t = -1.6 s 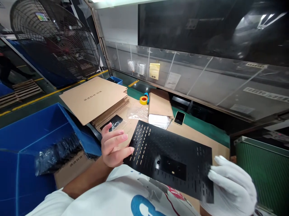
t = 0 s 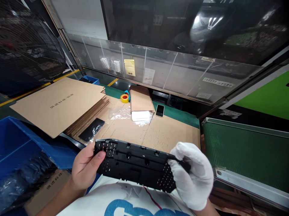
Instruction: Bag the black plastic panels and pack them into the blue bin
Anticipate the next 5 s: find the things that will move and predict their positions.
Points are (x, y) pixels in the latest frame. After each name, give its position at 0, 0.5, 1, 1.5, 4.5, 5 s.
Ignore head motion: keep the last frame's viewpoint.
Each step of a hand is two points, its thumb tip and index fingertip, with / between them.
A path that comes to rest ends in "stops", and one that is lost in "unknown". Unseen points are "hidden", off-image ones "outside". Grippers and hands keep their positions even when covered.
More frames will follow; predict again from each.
black perforated plastic panel: (137, 165) (136, 167) (137, 169) (140, 167) (139, 156) (140, 148)
clear plastic bag: (120, 112) (120, 112) (120, 112) (120, 112) (119, 136) (118, 137)
left hand: (103, 152)/(108, 147) (102, 154)/(107, 149) (102, 154)/(109, 149) (106, 152)/(112, 147) (125, 148)/(126, 149) (126, 152)/(126, 153)
right hand: (174, 162)/(178, 150) (172, 163)/(171, 148) (175, 166)/(180, 147) (185, 158)/(175, 145) (149, 157)/(148, 157) (149, 152)/(149, 151)

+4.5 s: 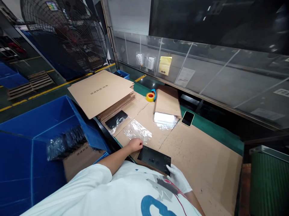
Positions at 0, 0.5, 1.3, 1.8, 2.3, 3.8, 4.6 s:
black perforated plastic panel: (154, 160) (157, 151) (148, 149) (155, 143) (166, 129) (154, 157) (118, 121)
clear plastic bag: (137, 131) (136, 133) (146, 149) (156, 144) (163, 130) (152, 160) (118, 121)
left hand: (141, 146)/(142, 147) (142, 150)/(142, 151) (151, 142)/(151, 142) (152, 133)/(151, 128) (160, 155)/(156, 156) (172, 152)/(169, 152) (113, 167)/(115, 166)
right hand: (166, 165)/(165, 164) (166, 159)/(166, 158) (157, 155)/(155, 153) (161, 149)/(161, 153) (173, 143)/(167, 142) (176, 155)/(174, 146) (114, 124)/(114, 126)

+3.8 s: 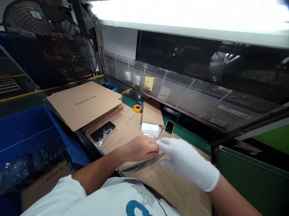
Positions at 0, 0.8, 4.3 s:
black perforated plastic panel: (144, 163) (105, 133) (131, 142)
clear plastic bag: (143, 163) (107, 133) (131, 145)
left hand: (158, 154)/(156, 155) (101, 183)/(103, 182) (177, 158)/(176, 154)
right hand: (161, 157)/(160, 149) (101, 136)/(102, 138) (240, 194)/(228, 180)

